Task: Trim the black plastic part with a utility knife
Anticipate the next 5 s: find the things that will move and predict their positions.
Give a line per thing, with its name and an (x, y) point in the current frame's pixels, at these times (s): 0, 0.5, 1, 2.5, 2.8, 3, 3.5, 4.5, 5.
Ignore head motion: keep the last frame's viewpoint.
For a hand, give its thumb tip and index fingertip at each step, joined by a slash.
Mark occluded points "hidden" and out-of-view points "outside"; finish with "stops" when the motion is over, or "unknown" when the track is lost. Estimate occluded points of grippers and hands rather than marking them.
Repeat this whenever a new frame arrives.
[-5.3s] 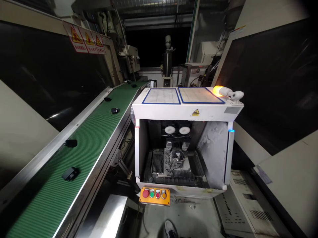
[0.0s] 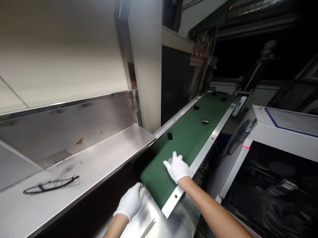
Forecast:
black plastic part: (171, 161) (188, 178) outside hidden hidden hidden hidden hidden hidden
black plastic part: (170, 136) (173, 132) (230, 153) hidden hidden hidden hidden hidden hidden
left hand: (144, 189)/(143, 190) (177, 131)/(171, 132) (242, 161)/(231, 154) (292, 181)/(298, 177) (302, 184)/(298, 177) (308, 185)/(296, 177) (314, 180)/(295, 176) outside outside
right hand: (167, 164)/(174, 157) (181, 180)/(183, 174) outside outside outside outside unknown

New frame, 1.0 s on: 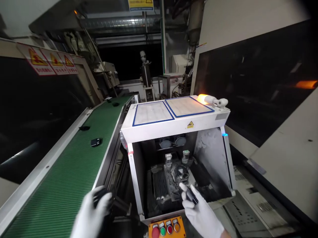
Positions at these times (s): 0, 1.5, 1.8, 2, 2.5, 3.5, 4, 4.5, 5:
left hand: (122, 189)/(117, 183) (170, 160)/(172, 153) (174, 158)/(172, 153) (176, 155)/(172, 153) (176, 151)/(171, 153) outside outside outside unknown
right hand: (192, 187)/(181, 184) (190, 154)/(187, 151) (191, 155)/(187, 152) (188, 155)/(186, 151) unknown

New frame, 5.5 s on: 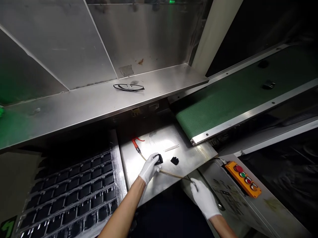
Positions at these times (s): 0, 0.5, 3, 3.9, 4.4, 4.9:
black plastic part: (158, 159) (157, 184) (173, 192) (151, 183) (145, 176) (145, 178)
black plastic part: (175, 161) (175, 161) (175, 161) (175, 162) (171, 169) (161, 185)
white utility knife: (171, 148) (168, 151) (221, 210) (177, 156) (180, 165) (188, 187)
left hand: (160, 155)/(160, 155) (149, 170)/(159, 179) (171, 194)/(172, 177) (153, 185)/(151, 176) (157, 176)/(151, 169) (152, 178)/(160, 165)
right hand: (194, 184)/(191, 180) (169, 151)/(170, 150) (195, 199)/(185, 194) (175, 164)/(179, 158) unknown

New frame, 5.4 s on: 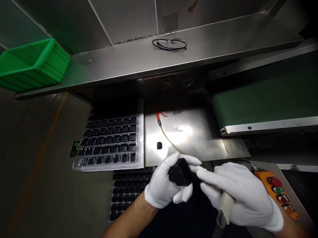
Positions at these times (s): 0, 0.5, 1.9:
black plastic part: (181, 173) (179, 170) (182, 153)
white utility knife: (225, 206) (197, 201) (238, 155)
left hand: (175, 152)/(200, 165) (182, 152)/(203, 167) (180, 134)/(196, 146)
right hand: (207, 181)/(195, 173) (212, 182)/(187, 179) (216, 153)/(213, 153)

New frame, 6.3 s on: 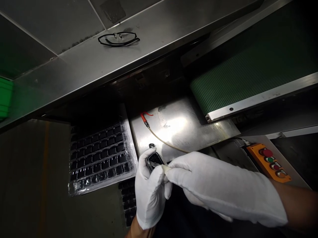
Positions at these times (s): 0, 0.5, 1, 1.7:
black plastic part: (155, 161) (145, 165) (135, 168) (102, 177)
white utility knife: hidden hidden (176, 135) (147, 135)

